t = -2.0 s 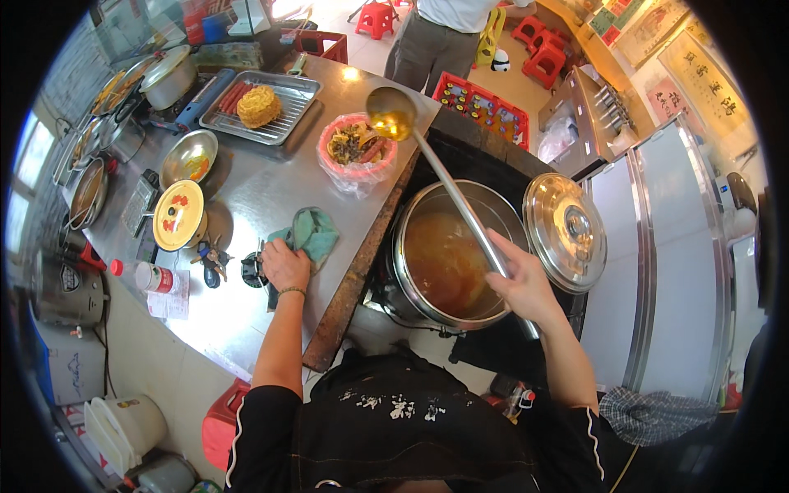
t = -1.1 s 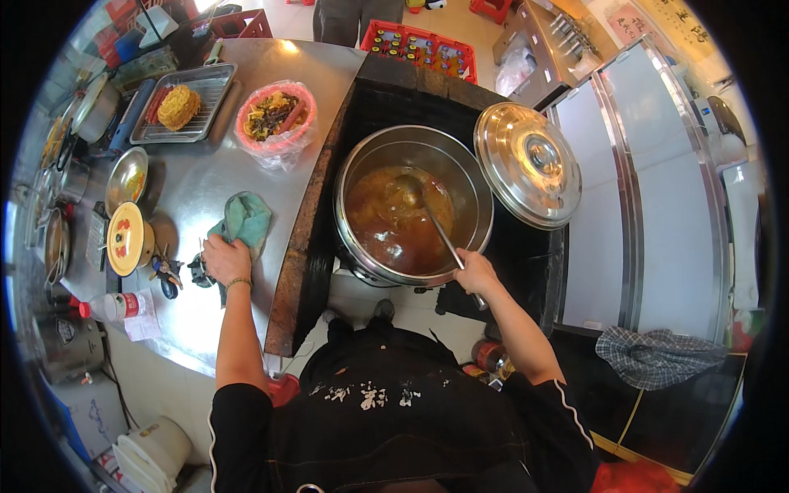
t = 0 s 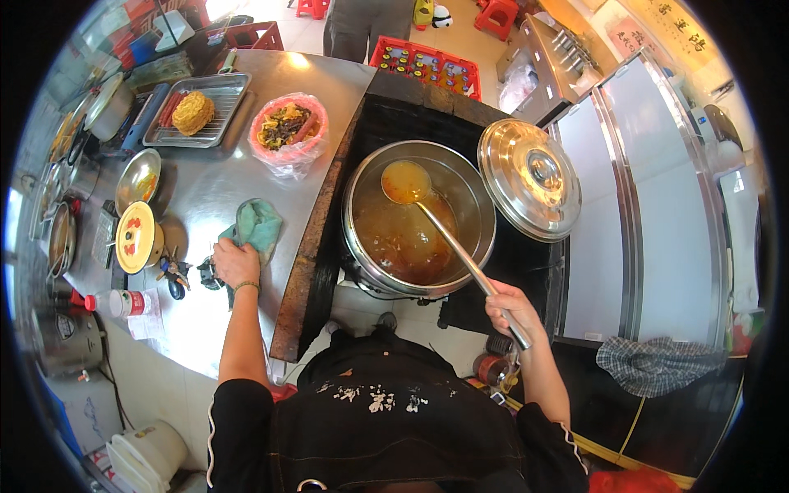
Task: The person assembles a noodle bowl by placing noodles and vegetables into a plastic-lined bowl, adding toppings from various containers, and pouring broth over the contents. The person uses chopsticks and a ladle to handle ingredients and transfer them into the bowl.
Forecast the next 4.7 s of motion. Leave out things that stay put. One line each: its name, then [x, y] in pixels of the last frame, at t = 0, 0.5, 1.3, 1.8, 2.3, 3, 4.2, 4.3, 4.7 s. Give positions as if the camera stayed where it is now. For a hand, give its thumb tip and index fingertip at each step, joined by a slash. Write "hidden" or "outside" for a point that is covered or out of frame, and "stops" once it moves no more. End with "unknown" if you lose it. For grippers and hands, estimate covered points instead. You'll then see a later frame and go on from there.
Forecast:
long steel ladle: [449, 238] [426, 204] [333, 140] [334, 132] [342, 158] [426, 241] [398, 172] [372, 158] [331, 148]
right hand: [490, 298]/[478, 277] [500, 269]/[480, 242] [399, 192]/[384, 167] [400, 207]/[393, 166] [418, 244]/[412, 198] [435, 277]/[429, 264] [483, 237]/[462, 208] [452, 215]/[433, 188] [404, 206]/[394, 174]

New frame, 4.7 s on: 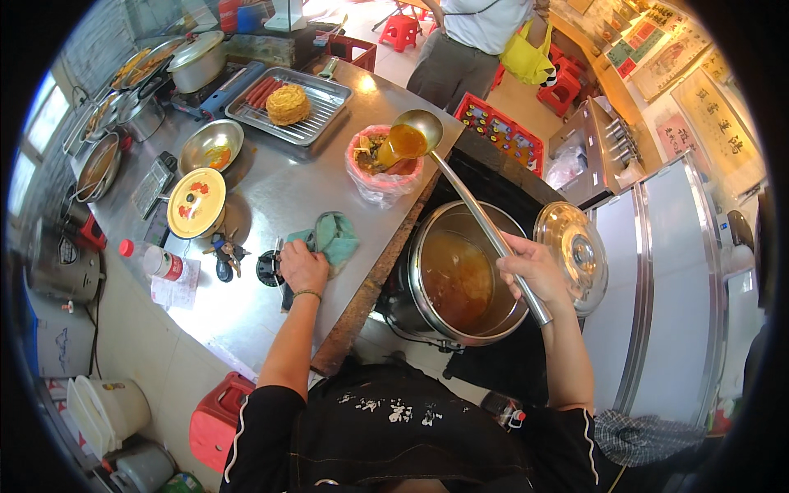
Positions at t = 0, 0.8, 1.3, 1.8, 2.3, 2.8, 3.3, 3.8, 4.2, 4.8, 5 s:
long steel ladle: [469, 198] [507, 269] [503, 301] [507, 290] [522, 272] [289, 168] [260, 197] [263, 210] stops
plastic-lined red noodle bowl: [383, 163] [383, 163] [384, 155] [396, 130] [399, 101] [399, 101] [399, 101] [399, 101] hidden hidden hidden
round steel pot lid: [572, 256] [572, 256] [572, 256] [572, 256] [572, 256] [572, 256] [572, 256] [572, 256] [564, 264] [492, 272] [474, 273]
left hand: [314, 252]/[304, 248] [338, 215]/[333, 213] [368, 186]/[365, 183] [388, 162]/[382, 157] [355, 209]/[352, 206] [301, 304]/[300, 302] [270, 364]/[269, 360] [340, 336]/[339, 334] [373, 351]/[370, 348] [363, 379]/[359, 378] [359, 400]/[355, 399]
right hand: [501, 263]/[492, 233] [532, 355]/[527, 327] [517, 349]/[513, 338] [518, 343]/[513, 326] [531, 332]/[526, 319] [352, 233]/[351, 222] [298, 238]/[302, 226] [553, 229]/[561, 230] [570, 260]/[576, 256] [498, 273]/[505, 260] [482, 275]/[488, 259]

